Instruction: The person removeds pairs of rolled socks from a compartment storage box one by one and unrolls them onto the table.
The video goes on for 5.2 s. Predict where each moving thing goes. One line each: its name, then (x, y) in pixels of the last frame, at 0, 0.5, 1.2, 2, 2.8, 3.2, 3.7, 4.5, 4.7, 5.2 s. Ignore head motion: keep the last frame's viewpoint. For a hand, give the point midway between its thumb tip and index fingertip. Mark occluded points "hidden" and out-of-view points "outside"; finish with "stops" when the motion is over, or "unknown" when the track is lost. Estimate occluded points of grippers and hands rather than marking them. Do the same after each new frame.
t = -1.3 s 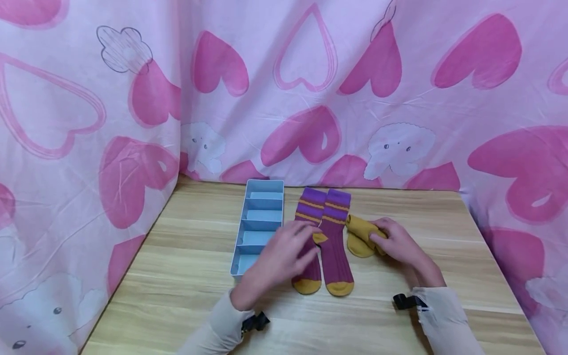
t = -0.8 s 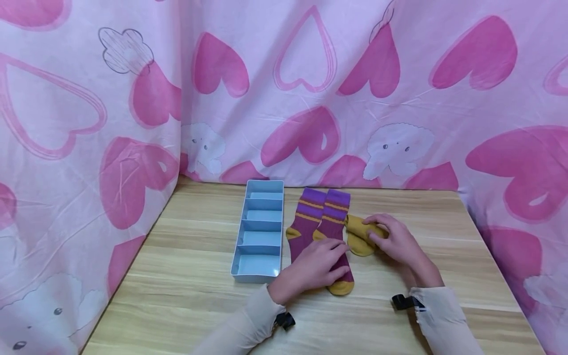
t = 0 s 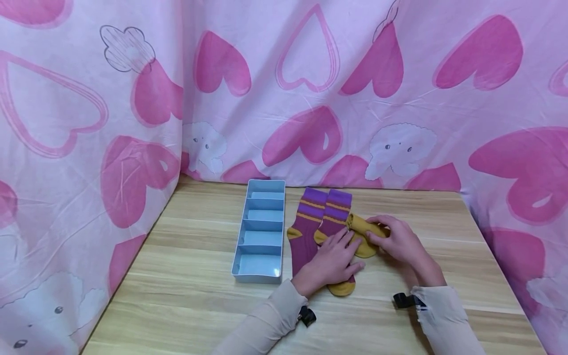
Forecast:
pair of mustard yellow socks with striped cuffs: (365, 234) (366, 234) (367, 234) (367, 238) (368, 240) (368, 241) (370, 244) (371, 249) stops
left hand: (365, 253) (368, 260) (369, 262) (368, 270) (370, 275) (371, 279) (370, 285) (371, 292) stops
right hand: (369, 229) (369, 228) (373, 228) (373, 228) (371, 224) (372, 219) (374, 220) (376, 217) stops

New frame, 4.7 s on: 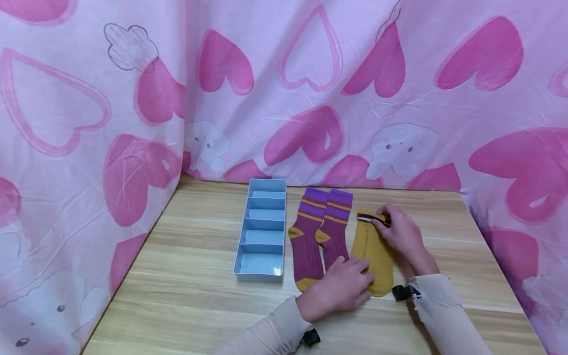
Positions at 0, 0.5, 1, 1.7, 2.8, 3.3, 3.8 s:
pair of mustard yellow socks with striped cuffs: (373, 249) (374, 250) (374, 249) (375, 247) (377, 242) stops
left hand: (373, 293) (374, 295) (374, 295) (375, 295) (379, 270) (370, 255) (370, 263)
right hand: (380, 219) (381, 217) (380, 213) (382, 207) (392, 217) (388, 224) (398, 227)

